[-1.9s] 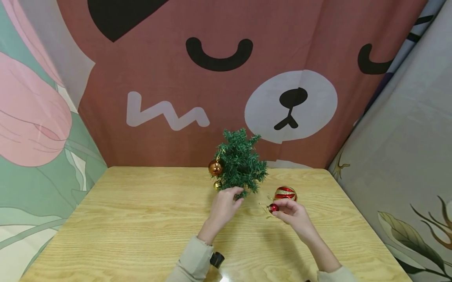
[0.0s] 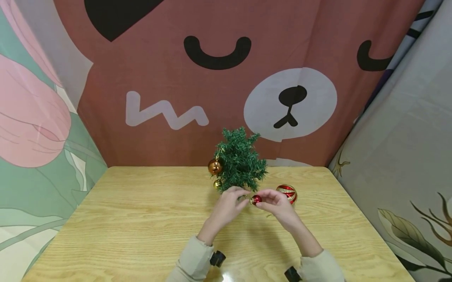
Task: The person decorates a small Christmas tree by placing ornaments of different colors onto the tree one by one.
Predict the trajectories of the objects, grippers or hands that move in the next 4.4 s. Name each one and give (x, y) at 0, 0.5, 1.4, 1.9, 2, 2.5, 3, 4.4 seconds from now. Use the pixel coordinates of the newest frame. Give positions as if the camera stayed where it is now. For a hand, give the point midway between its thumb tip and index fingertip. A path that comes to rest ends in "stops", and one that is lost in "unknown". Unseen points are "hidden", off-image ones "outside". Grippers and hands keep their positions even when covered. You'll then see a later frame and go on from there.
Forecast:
small dark red ball ornament: (256, 201) (256, 201) (259, 202) (258, 201) (257, 201) (253, 204) (249, 204) (242, 209)
left hand: (252, 198) (250, 202) (241, 197) (244, 191) stops
right hand: (259, 200) (259, 200) (261, 202) (260, 202) (259, 202) (254, 203) (251, 203) (243, 208)

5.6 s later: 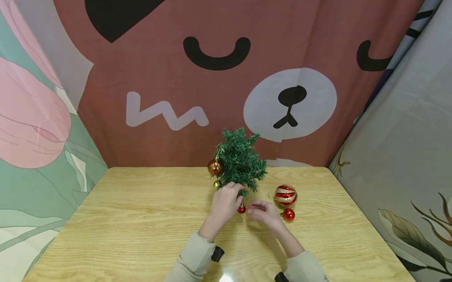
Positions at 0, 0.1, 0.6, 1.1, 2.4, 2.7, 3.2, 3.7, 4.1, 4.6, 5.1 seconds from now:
left hand: (245, 192) (245, 192) (244, 190) (244, 186) (239, 172) (236, 166) stops
right hand: (252, 208) (253, 207) (262, 209) (274, 211) (296, 210) (298, 212) (297, 214) (295, 215) (292, 215) (292, 219) (291, 219)

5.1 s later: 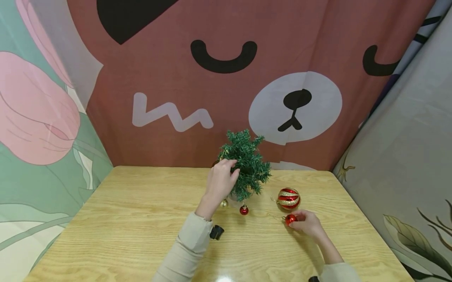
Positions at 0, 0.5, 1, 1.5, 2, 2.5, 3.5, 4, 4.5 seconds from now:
medium bright red ball ornament: (291, 220) (288, 213) (284, 208) (280, 201) (274, 193) (270, 184) (262, 172) (259, 173) (258, 175)
left hand: (241, 165) (240, 165) (241, 165) (241, 165) (241, 165) (241, 165) (245, 165) (251, 169) (251, 173)
right hand: (294, 222) (291, 215) (286, 209) (282, 202) (276, 193) (272, 183) (263, 172) stops

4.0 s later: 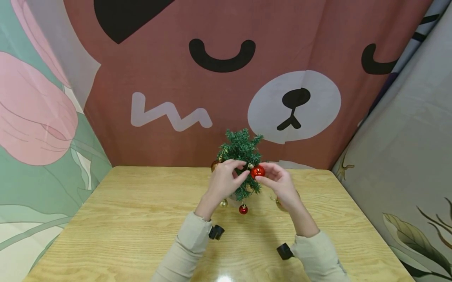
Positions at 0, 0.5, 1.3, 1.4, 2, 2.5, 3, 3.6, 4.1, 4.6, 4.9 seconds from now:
medium bright red ball ornament: (258, 172) (257, 175) (260, 175) (261, 176) (256, 175) (254, 172) (252, 173) (252, 175) (250, 178) (247, 181) (245, 183)
left hand: (250, 168) (250, 172) (250, 181) (249, 178) (241, 162) stops
right hand: (260, 171) (259, 173) (262, 174) (262, 175) (257, 173) (255, 170) (253, 171) (252, 173) (250, 177) (248, 181) (246, 184)

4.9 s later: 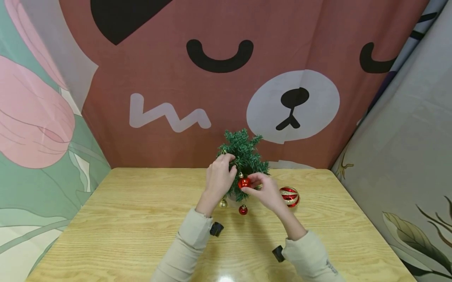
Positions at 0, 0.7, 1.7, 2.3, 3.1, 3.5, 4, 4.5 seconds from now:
left hand: (237, 162) (238, 161) (241, 157) (243, 154) (246, 150) stops
right hand: (246, 184) (248, 182) (281, 187) (293, 190) (294, 192) stops

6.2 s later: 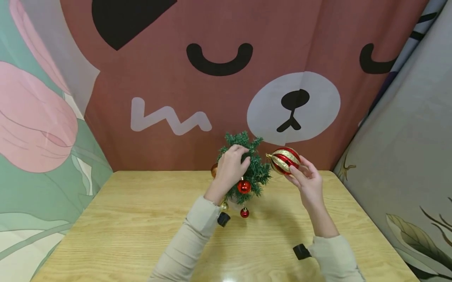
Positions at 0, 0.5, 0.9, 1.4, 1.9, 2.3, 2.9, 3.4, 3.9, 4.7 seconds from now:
large red and gold striped ornament: (285, 161) (280, 156) (277, 155) (273, 156) (275, 158) (277, 159) (275, 159) (274, 159) (273, 160) (269, 169)
right hand: (296, 162) (292, 157) (289, 156) (285, 156) (287, 158) (289, 160) (288, 159) (286, 159) (285, 160) (278, 170)

